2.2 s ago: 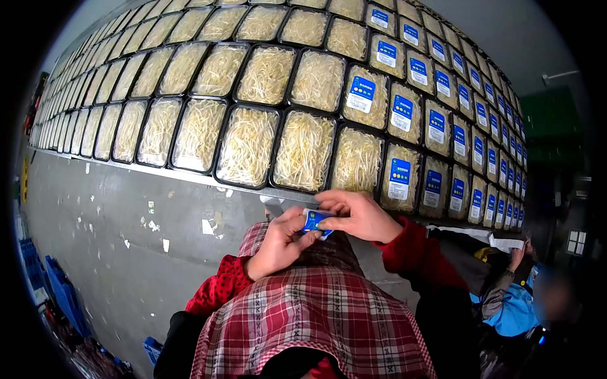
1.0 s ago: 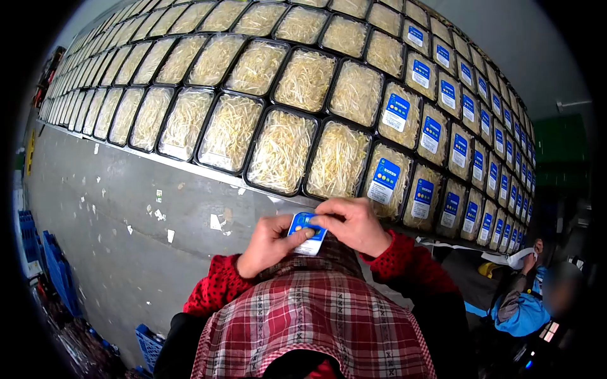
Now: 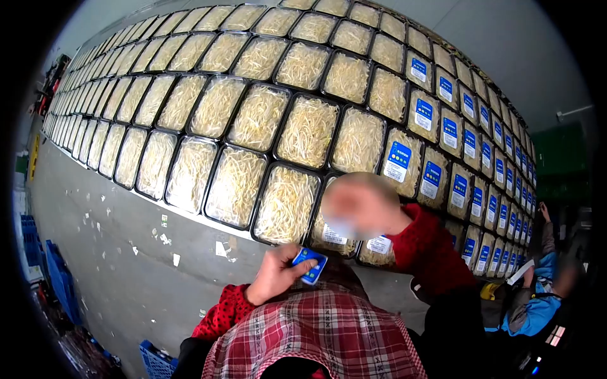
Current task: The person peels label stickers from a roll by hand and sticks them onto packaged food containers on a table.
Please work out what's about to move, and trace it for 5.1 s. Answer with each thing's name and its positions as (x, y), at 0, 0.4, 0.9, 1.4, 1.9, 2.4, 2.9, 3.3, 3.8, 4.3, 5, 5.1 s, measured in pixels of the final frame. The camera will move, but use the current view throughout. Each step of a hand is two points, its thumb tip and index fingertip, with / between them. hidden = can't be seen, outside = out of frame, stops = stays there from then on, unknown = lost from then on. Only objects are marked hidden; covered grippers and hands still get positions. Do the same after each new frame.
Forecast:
strip of blue and white labels: (307, 268) (314, 233) (313, 203) (341, 181) (325, 155) (314, 154) (302, 136) (332, 127) (322, 104) (297, 117) (297, 96) (293, 106)
blue and white label sticker: (309, 264) (324, 207) (354, 143) stops
blue and white label sticker: hidden hidden (322, 188) (381, 100) (383, 92) stops
blue and white label sticker: hidden hidden hidden (349, 170) (339, 132) (347, 67) (343, 73) stops
blue and white label sticker: hidden hidden hidden hidden hidden (324, 132) (321, 110) (379, 51) (385, 50) stops
blue and white label sticker: hidden hidden hidden hidden hidden hidden hidden (348, 109) (335, 87) (326, 92) (349, 33) (349, 34)
left hand: (314, 260)/(308, 259) (315, 228)/(309, 230) (311, 208)/(311, 200) (339, 195)/(335, 192) (323, 154)/(323, 145) (318, 148)/(312, 153) (311, 120)/(311, 111) (337, 118)/(322, 127) (324, 92)/(325, 84) (325, 84)/(321, 79) (305, 79)/(306, 72) (302, 83)/(303, 76)
right hand: (329, 216)/(329, 206) (342, 180)/(343, 179) (342, 165)/(345, 145) (389, 94)/(392, 90) (355, 118)/(351, 106) (352, 62)/(357, 60) (330, 106)/(327, 102) (386, 44)/(387, 41) (361, 54)/(365, 48) (332, 79)/(330, 74) (338, 39)/(341, 28) (319, 58)/(315, 55)

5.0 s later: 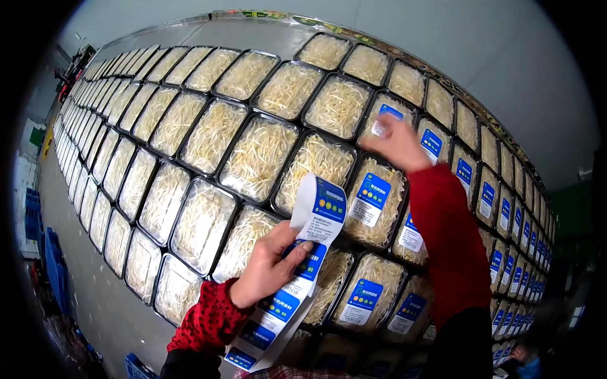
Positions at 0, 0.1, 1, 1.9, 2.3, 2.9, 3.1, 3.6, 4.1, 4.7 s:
strip of blue and white labels: (294, 280) (288, 287) (239, 274) (244, 324) (254, 371) (205, 368) outside outside outside (173, 367)
blue and white label sticker: (324, 210) (324, 210) (334, 99) stops
blue and white label sticker: hidden hidden (277, 206) (312, 177) stops
blue and white label sticker: hidden hidden hidden (267, 278) (268, 355) (303, 282) stops
blue and white label sticker: hidden hidden hidden hidden hidden (209, 361) (213, 376) (260, 367) (257, 358) (257, 358)
blue and white label sticker: hidden hidden hidden hidden hidden hidden hidden (222, 378) (204, 376) (216, 324)
left hand: (309, 247)/(313, 230) (305, 248)/(308, 231) (247, 243)/(250, 232) (247, 310)/(244, 304) (261, 369)/(257, 363) (195, 375)/(198, 369) outside/(203, 377) outside outside (170, 372)/(172, 367)
right hand: (370, 143)/(378, 122) (336, 200)/(333, 183) (313, 128)/(325, 103) (291, 221)/(301, 191) (269, 357)/(274, 350) (273, 324)/(284, 296) outside/(215, 370) (261, 367)/(268, 364) outside/(198, 376) (198, 341)/(197, 324)

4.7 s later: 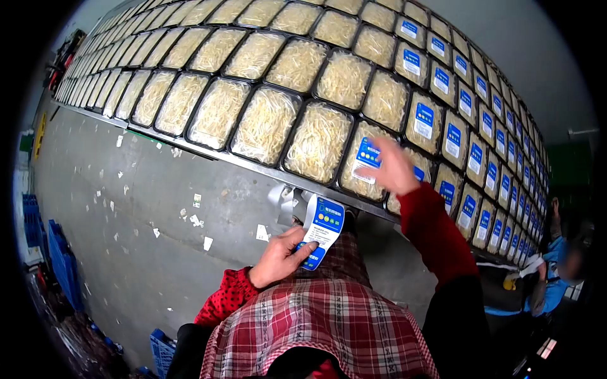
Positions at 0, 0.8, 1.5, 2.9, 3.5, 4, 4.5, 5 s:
strip of blue and white labels: (318, 234) (284, 241) (287, 253) (261, 107) (317, 133) (298, 111) (310, 90) (276, 78)
blue and white label sticker: (325, 222) (315, 137) stops
blue and white label sticker: hidden (291, 229) (305, 236) (344, 72) (341, 77) stops
blue and white label sticker: hidden hidden hidden (270, 93) (384, 75) (383, 85) stops
blue and white label sticker: hidden hidden hidden hidden (337, 124) (329, 94) (375, 26) (371, 44)
blue and white label sticker: hidden hidden hidden hidden hidden hidden (328, 81) (313, 66)
left hand: (312, 246)/(313, 239) (286, 248)/(288, 245) (286, 256)/(284, 246) (255, 113)/(263, 106) (311, 137)/(314, 137) (304, 106)/(311, 97) (313, 86)/(313, 86) (295, 61)/(295, 57)
right hand: (361, 171)/(367, 144) (315, 138)/(324, 118) (298, 230)/(293, 210) (331, 75)/(343, 57) (384, 71)/(390, 68) (337, 92)/(335, 84) (378, 27)/(383, 23) (313, 52)/(313, 48)

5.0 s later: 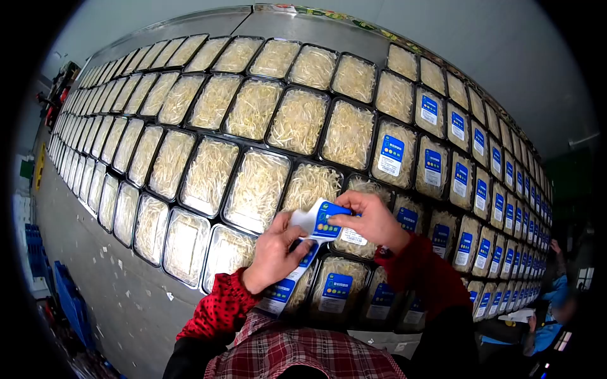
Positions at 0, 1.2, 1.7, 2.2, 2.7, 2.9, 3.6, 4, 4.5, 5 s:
strip of blue and white labels: (292, 269) (274, 241) (283, 209) (284, 211) (311, 215) (304, 212) (302, 202) (272, 228) (247, 229) (244, 208)
blue and white label sticker: (328, 220) (345, 132) stops
blue and white label sticker: hidden (306, 184) (354, 65) (350, 75) stops
blue and white label sticker: hidden hidden (297, 166) (310, 159) (327, 188) (326, 168) (391, 90) stops
blue and white label sticker: hidden hidden hidden hidden hidden hidden (323, 156) (291, 180) (292, 117) (292, 118)
blue and white label sticker: hidden hidden hidden hidden hidden hidden hidden hidden (265, 182) (276, 148)
left hand: (310, 240)/(309, 231) (290, 198)/(288, 188) (295, 182)/(288, 187) (301, 172)/(301, 161) (331, 182)/(328, 176) (326, 169)/(325, 163) (312, 175)/(314, 162) (292, 187)/(293, 179) (251, 203)/(252, 198) (257, 184)/(254, 185)
right hand: (330, 223)/(329, 209) (313, 182)/(311, 169) (353, 60)/(359, 55) (318, 154)/(316, 146) (377, 108)/(374, 104) (332, 177)/(326, 172) (378, 103)/(385, 89) (299, 169)/(298, 158) (289, 124)/(295, 99) (275, 115)/(276, 114)

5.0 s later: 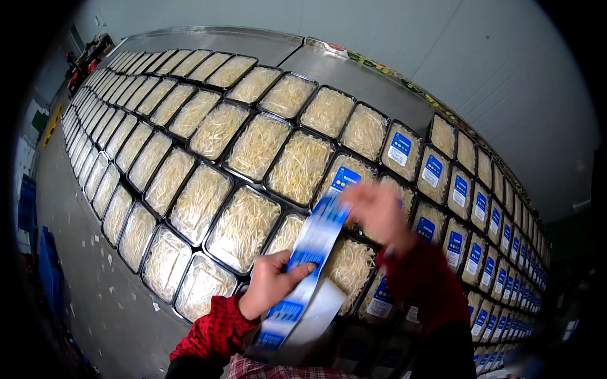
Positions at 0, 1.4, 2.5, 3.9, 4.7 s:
strip of blue and white labels: (295, 289) (244, 249) (247, 295) (242, 378) outside
blue and white label sticker: (324, 221) (363, 130) stops
blue and white label sticker: (303, 270) (321, 109) stops
blue and white label sticker: hidden (263, 206) (296, 163) stops
blue and white label sticker: hidden hidden (263, 255) (291, 254) (291, 254)
blue and white label sticker: hidden hidden hidden (257, 363) outside
left hand: (310, 265)/(303, 262) (250, 227)/(251, 218) (252, 269)/(248, 272) outside outside
right hand: (343, 201)/(342, 198) (306, 124)/(317, 105) (296, 157)/(304, 150) (257, 377)/(258, 361) outside

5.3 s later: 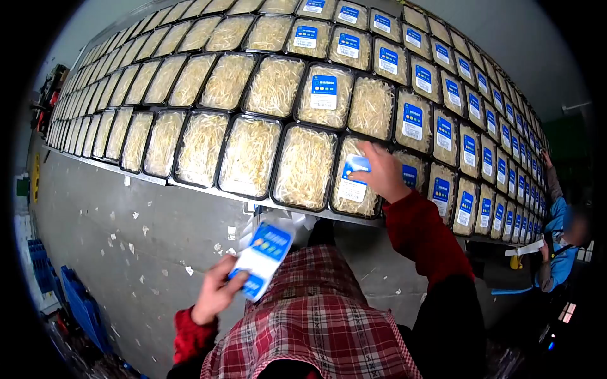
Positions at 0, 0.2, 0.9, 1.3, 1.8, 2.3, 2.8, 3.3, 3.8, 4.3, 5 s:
strip of blue and white labels: (260, 260) (303, 253) (343, 224) (342, 206) (313, 221) (275, 250) (233, 277) (220, 281) (198, 268) (189, 217) (168, 160)
blue and white label sticker: (266, 248) (320, 252) (346, 214) (381, 104) (366, 105) stops
blue and white label sticker: hidden hidden hidden (344, 190) (324, 203) (301, 168) (306, 165) stops
blue and white label sticker: hidden hidden hidden hidden hidden (279, 235) (247, 265) (250, 153) stops
blue and white label sticker: hidden hidden hidden hidden hidden hidden hidden (211, 273) (197, 259) (239, 81) (219, 69)
blue and white label sticker: hidden hidden hidden hidden hidden hidden hidden hidden hidden (191, 203) (173, 156)
left hand: (242, 277)/(243, 273) (295, 254)/(295, 247) (341, 222)/(338, 216) (336, 227)/(333, 226) (316, 225)/(313, 216) (276, 258)/(278, 256) (234, 281)/(231, 275) (218, 292)/(221, 291) (204, 273)/(201, 267) (189, 218)/(193, 212) (168, 166)/(168, 159)
right hand: (355, 174)/(362, 151) (327, 228)/(325, 215) (351, 209)/(353, 199) (384, 91)/(389, 87) (329, 195)/(324, 185) (301, 162)/(307, 141) (238, 273)/(236, 261) (242, 162)/(247, 137) (208, 254)/(206, 245) (252, 80)/(264, 67) (174, 157)/(177, 148)

